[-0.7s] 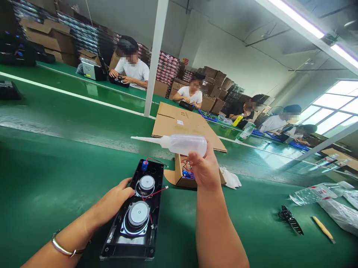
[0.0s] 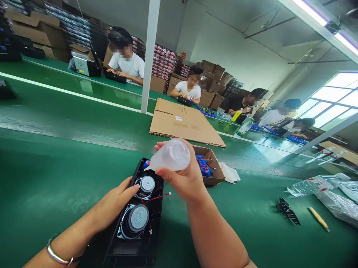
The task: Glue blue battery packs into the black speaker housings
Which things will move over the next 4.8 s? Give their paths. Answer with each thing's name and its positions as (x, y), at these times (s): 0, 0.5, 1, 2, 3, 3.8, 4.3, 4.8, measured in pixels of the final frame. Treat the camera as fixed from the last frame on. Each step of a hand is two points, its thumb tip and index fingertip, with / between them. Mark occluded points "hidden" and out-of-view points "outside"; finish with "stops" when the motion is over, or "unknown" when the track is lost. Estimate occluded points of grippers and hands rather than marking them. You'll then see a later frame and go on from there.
black speaker housing: (137, 212) (138, 214) (138, 218) (135, 213) (132, 206) (130, 207) (133, 210) (136, 213)
translucent glue squeeze bottle: (169, 157) (148, 163) (133, 170) (125, 170) (138, 158) (153, 153) (155, 153) (131, 157)
left hand: (139, 181)/(143, 174) (140, 184)/(142, 176) (141, 183)/(142, 176) (137, 179)/(143, 179) (131, 179)/(138, 187) (130, 179)/(136, 189) unknown
right hand: (156, 173)/(172, 142) (140, 174)/(152, 149) (142, 175)/(142, 153) (140, 174)/(141, 154) (153, 160)/(162, 145) (163, 152)/(170, 141) (164, 151)/(170, 140) (151, 161)/(161, 142)

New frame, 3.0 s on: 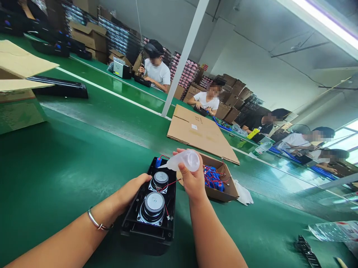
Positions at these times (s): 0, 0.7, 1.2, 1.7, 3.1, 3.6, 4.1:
black speaker housing: (153, 203) (152, 202) (154, 206) (155, 209) hidden (164, 196) (159, 162)
translucent glue squeeze bottle: (183, 162) (187, 159) (188, 159) (186, 161) (248, 205) (246, 209) (260, 215)
right hand: (180, 164)/(188, 152) (187, 158)/(193, 149) (188, 158)/(193, 148) (183, 165)/(191, 150) (258, 217)/(244, 200) (253, 221)/(245, 201) (156, 191)/(163, 183)

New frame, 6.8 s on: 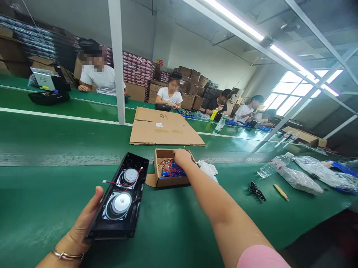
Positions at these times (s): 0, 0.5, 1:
black speaker housing: hidden (114, 211) (101, 222)
right hand: (174, 154)/(174, 154) (176, 162)/(177, 159) (159, 162)/(157, 158)

